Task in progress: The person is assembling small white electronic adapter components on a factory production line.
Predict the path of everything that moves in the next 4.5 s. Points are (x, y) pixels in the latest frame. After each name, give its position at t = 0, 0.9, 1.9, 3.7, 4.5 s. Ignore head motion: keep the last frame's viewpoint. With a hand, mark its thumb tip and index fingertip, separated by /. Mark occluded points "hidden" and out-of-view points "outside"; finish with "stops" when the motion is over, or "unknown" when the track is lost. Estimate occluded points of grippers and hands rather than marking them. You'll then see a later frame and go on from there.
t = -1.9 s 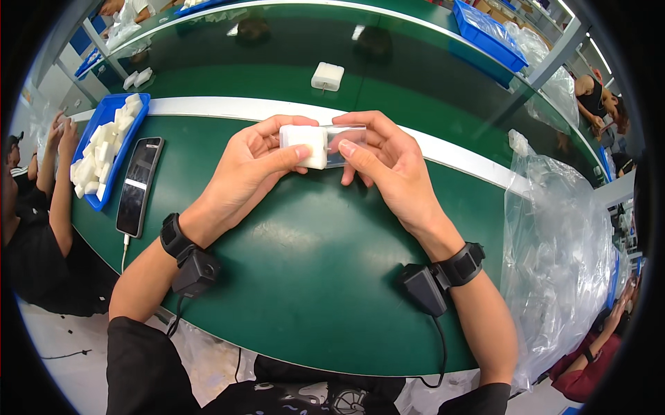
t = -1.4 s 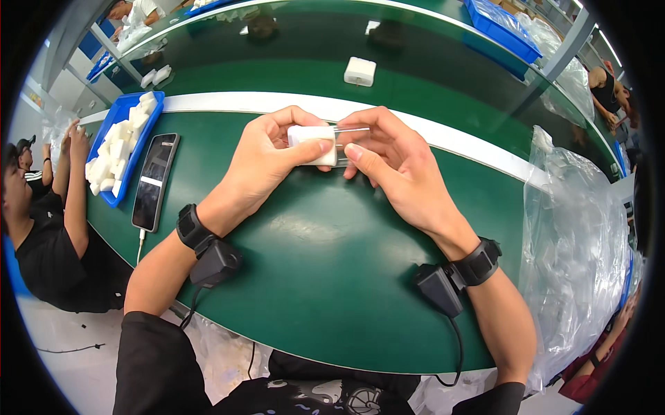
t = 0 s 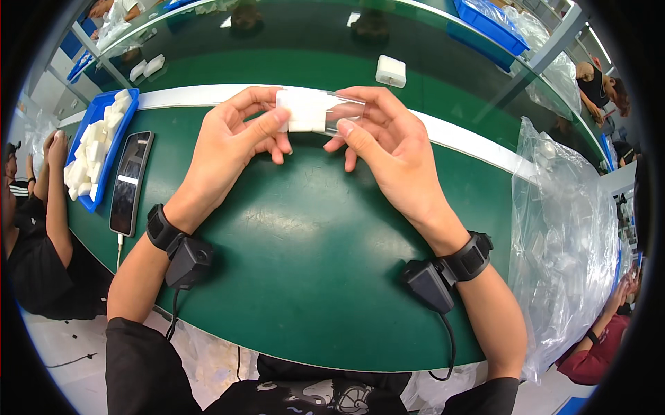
white power adapter: (302, 110) (323, 137) (280, 131) (243, 132) (295, 141)
clear plastic sleeve: (341, 114) (332, 138) (283, 131) (244, 131) (296, 138)
left hand: (286, 110)/(289, 100) (295, 136)/(303, 119) (279, 142)/(281, 123) unknown
right hand: (344, 125)/(339, 102) (330, 140)/(326, 125) (309, 136)/(315, 126) (273, 169)/(290, 131) (314, 174)/(334, 110)

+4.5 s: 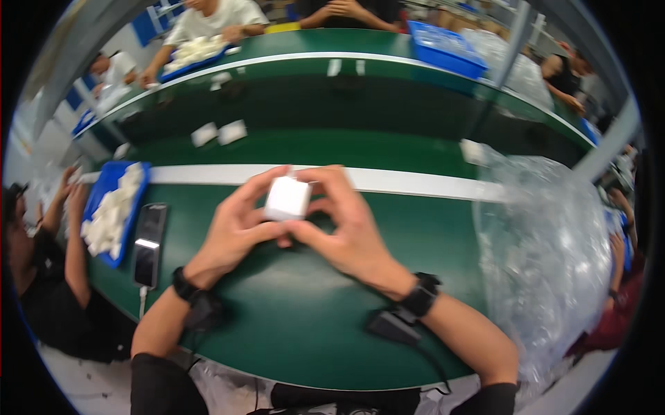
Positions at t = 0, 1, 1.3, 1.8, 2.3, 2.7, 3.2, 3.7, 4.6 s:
white power adapter: (287, 199) (303, 204) (375, 145) stops
clear plastic sleeve: (288, 196) (304, 202) (374, 145) stops
white power adapter: (205, 134) (205, 134) (205, 134) (228, 137) (271, 198) (266, 218) (289, 247) (291, 267) (267, 267)
clear plastic sleeve: hidden hidden hidden hidden hidden hidden (310, 217) (290, 237) (309, 242)
left hand: (289, 227)/(286, 172) (282, 229)/(269, 187) (245, 181)/(244, 160) (236, 142)/(222, 130) (266, 208)/(272, 174) (246, 207)/(254, 188) (256, 224)/(267, 208) (263, 240)/(270, 227) (282, 247)/(287, 220)
right hand: (292, 227)/(300, 176) (292, 221)/(296, 178) (321, 199)/(327, 176) (314, 243)/(316, 227) (508, 256)/(508, 246) (403, 228)/(415, 210) (295, 229)/(313, 222) (284, 249)/(291, 241) (310, 249)/(302, 227)

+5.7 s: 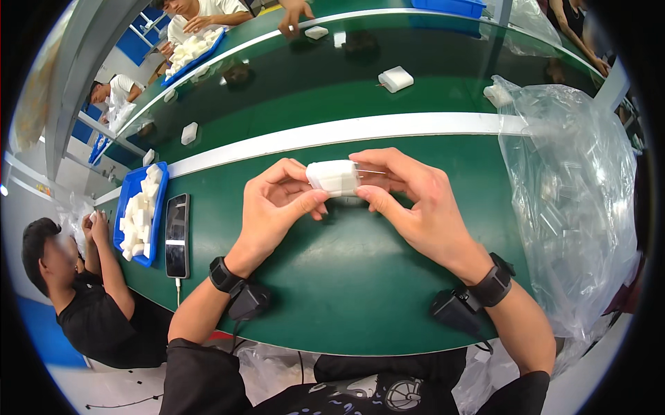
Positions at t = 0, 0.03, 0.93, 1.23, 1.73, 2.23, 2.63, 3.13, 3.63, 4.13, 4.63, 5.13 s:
white power adapter: (332, 177) (332, 177) (341, 185) (344, 175) (342, 198) (341, 205) (342, 186) (352, 178) (357, 194) (357, 210) (347, 203) (354, 212)
clear plastic sleeve: (363, 179) (362, 179) (349, 185) (352, 177) (347, 198) (346, 206) (348, 188) (357, 177) (362, 193) (360, 210) (352, 203) (359, 212)
left hand: (319, 191)/(317, 180) (320, 190)/(318, 179) (326, 205)/(322, 164) (326, 201)/(324, 157) (323, 200)/(329, 187) (321, 206)/(325, 199) (329, 203)/(328, 185) (330, 185)/(337, 170) (332, 198)/(338, 185) (336, 217)/(331, 208) (332, 215)/(332, 186) (331, 225)/(331, 211)
right hand: (363, 190)/(361, 161) (363, 190)/(360, 161) (350, 212)/(353, 160) (352, 205)/(352, 155) (348, 215)/(343, 190) (349, 215)/(339, 195) (349, 198)/(347, 173) (361, 188)/(355, 166) (364, 201)/(359, 181) (357, 222)/(355, 203) (350, 227)/(350, 179) (353, 224)/(354, 198)

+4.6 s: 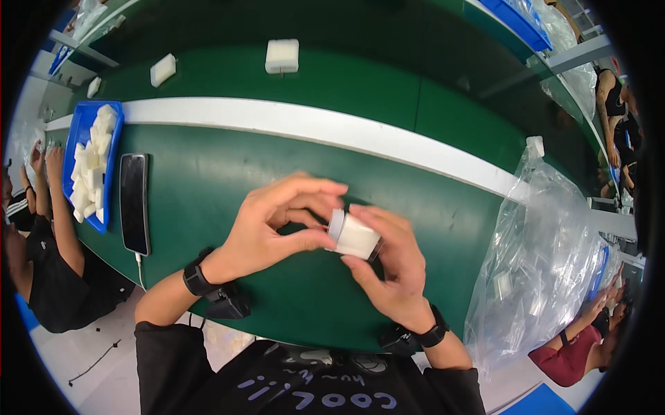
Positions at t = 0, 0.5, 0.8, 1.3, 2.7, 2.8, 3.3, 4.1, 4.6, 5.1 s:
white power adapter: (353, 236) (356, 243) (351, 251) (332, 245) (330, 248) (327, 252) (333, 251) (337, 249) (514, 132) (514, 132)
clear plastic sleeve: (359, 239) (361, 244) (357, 252) (332, 241) (332, 245) (330, 249) (335, 248) (339, 246) (511, 131) (511, 131)
left hand: (333, 241)/(341, 212) (327, 248)/(332, 235) (324, 255)/(325, 242) (302, 271)/(304, 206) (323, 289)/(297, 242) (321, 288)/(288, 245) (322, 293)/(296, 261) (318, 297)/(308, 252) (296, 219)/(305, 202) (279, 89)/(280, 50)
right hand: (348, 258)/(364, 212) (350, 253)/(360, 230) (349, 259)/(351, 237) (315, 275)/(328, 210) (315, 276)/(342, 220) (314, 277)/(344, 222) (323, 276)/(347, 216) (335, 275)/(352, 223) (473, 203)/(511, 174) (497, 266)/(514, 238)

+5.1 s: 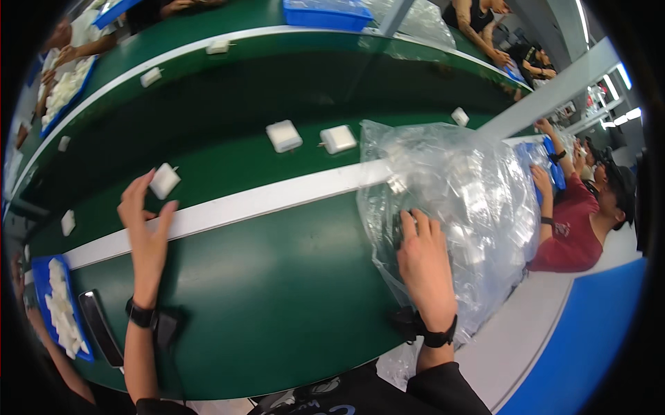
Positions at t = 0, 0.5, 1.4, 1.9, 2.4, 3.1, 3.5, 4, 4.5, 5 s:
white power adapter: (164, 181) (196, 231) (222, 301) (216, 297) (221, 298) (224, 287) (226, 289) (240, 296) (241, 293) (252, 296)
clear plastic sleeve: hidden (267, 253) (249, 290) (246, 288) (246, 288) (251, 282) (245, 285) (245, 294) (240, 293) (246, 295)
left hand: (163, 206)/(150, 177) (208, 249)/(187, 211) (224, 304)/(224, 281) (219, 297)/(218, 277) (226, 300)/(220, 281) (215, 289)/(216, 268) (219, 295)/(219, 276) (231, 303)/(219, 284) (222, 296)/(216, 274) (227, 298)/(223, 277)
right hand: (409, 244)/(410, 213) (278, 266)/(262, 226) (248, 291)/(232, 280) (250, 286)/(231, 276) (250, 286)/(235, 276) (253, 288)/(237, 263) (249, 295)/(236, 268) (247, 297)/(237, 271) (254, 302)/(234, 279) (258, 299)/(245, 287)

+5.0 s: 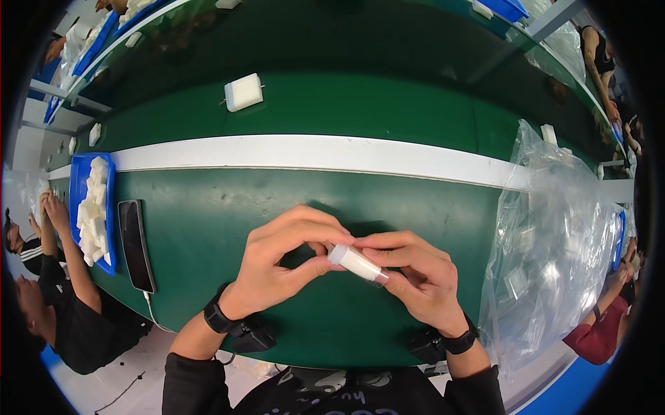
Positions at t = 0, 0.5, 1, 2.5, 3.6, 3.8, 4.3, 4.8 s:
white power adapter: (355, 262) (354, 253) (356, 252) (362, 266) (361, 262) (354, 268) (359, 271) (341, 255)
clear plastic sleeve: (363, 266) (363, 257) (366, 254) (370, 266) (369, 263) (361, 270) (362, 267) (341, 252)
left hand: (333, 261)/(343, 237) (335, 258)/(343, 230) (338, 277)/(342, 224) (343, 278)/(343, 252) (334, 269)/(342, 249) (331, 272)/(335, 255) (343, 291)/(366, 241) (337, 276)/(332, 231)
right hand: (373, 274)/(366, 257) (371, 283)/(368, 237) (368, 282)/(383, 225) (366, 273)/(365, 247) (361, 274)/(368, 248) (356, 280)/(360, 255) (371, 265)/(375, 232) (342, 280)/(342, 237)

